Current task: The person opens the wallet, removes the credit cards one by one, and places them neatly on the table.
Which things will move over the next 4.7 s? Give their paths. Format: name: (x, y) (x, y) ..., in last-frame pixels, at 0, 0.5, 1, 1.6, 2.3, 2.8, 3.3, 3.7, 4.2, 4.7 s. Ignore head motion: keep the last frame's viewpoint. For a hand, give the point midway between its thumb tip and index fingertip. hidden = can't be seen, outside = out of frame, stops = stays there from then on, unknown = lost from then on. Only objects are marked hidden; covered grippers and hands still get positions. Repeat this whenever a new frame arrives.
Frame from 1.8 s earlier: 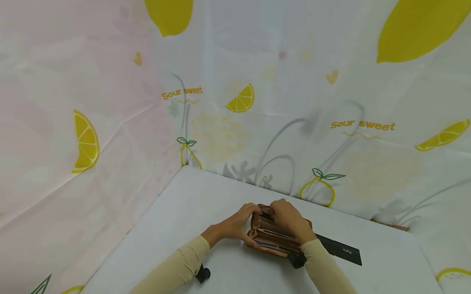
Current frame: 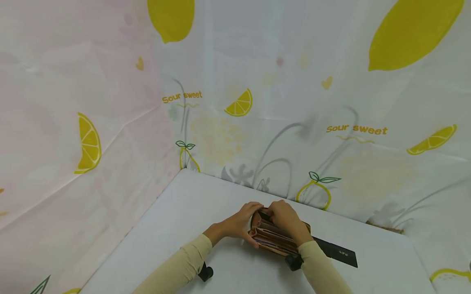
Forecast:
plain black card: (266, 217) (267, 215) (270, 212) (287, 215) (325, 238) (323, 260) (321, 266) (320, 265) stops
right hand: (267, 218) (267, 214) (270, 211) (287, 213) (326, 238) (324, 258) (321, 262) (316, 260) (318, 260) (306, 234)

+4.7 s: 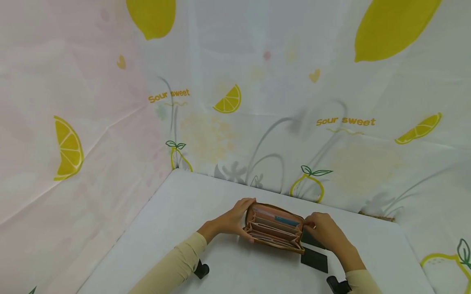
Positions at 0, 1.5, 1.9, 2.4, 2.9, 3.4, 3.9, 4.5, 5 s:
blue card: (286, 221) (281, 220) (282, 221) (281, 220) (281, 220) (281, 220) (284, 218) (287, 216) (299, 215)
right hand: (300, 229) (284, 224) (284, 224) (282, 223) (282, 220) (284, 220) (284, 217) (287, 214) (299, 214)

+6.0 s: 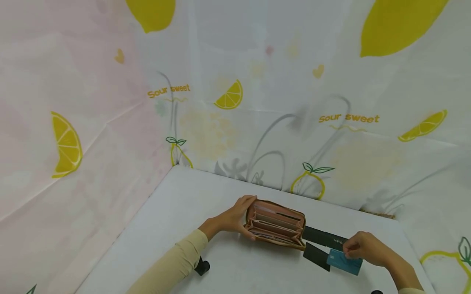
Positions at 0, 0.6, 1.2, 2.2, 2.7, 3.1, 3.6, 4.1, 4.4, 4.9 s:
blue card: (344, 261) (349, 274) (347, 272) (336, 262) (338, 263) (341, 265) (345, 267) (355, 275) stops
right hand: (343, 257) (349, 268) (343, 263) (318, 264) (314, 262) unknown

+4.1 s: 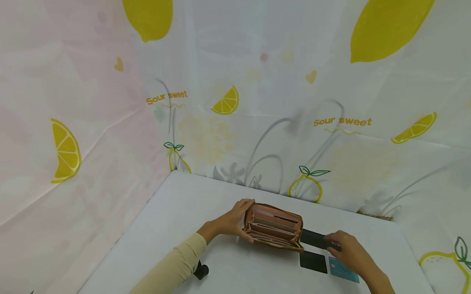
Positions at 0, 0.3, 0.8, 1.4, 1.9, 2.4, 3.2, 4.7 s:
black patterned VIP card: (286, 219) (286, 219) (286, 219) (281, 217) (281, 218) (280, 218) (280, 217) (301, 209)
right hand: (322, 247) (295, 228) (281, 223) (280, 223) (280, 223) (280, 222) (279, 218) (300, 206)

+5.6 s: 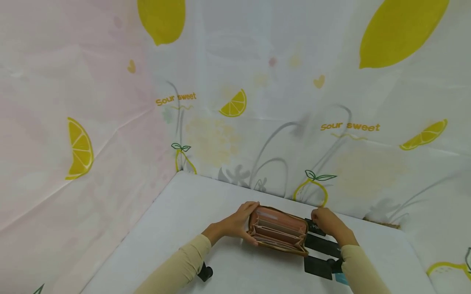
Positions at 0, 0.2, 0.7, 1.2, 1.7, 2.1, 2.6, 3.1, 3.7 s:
right hand: (310, 222) (310, 222) (310, 221) (307, 232) (306, 234) (297, 210) (266, 216) stops

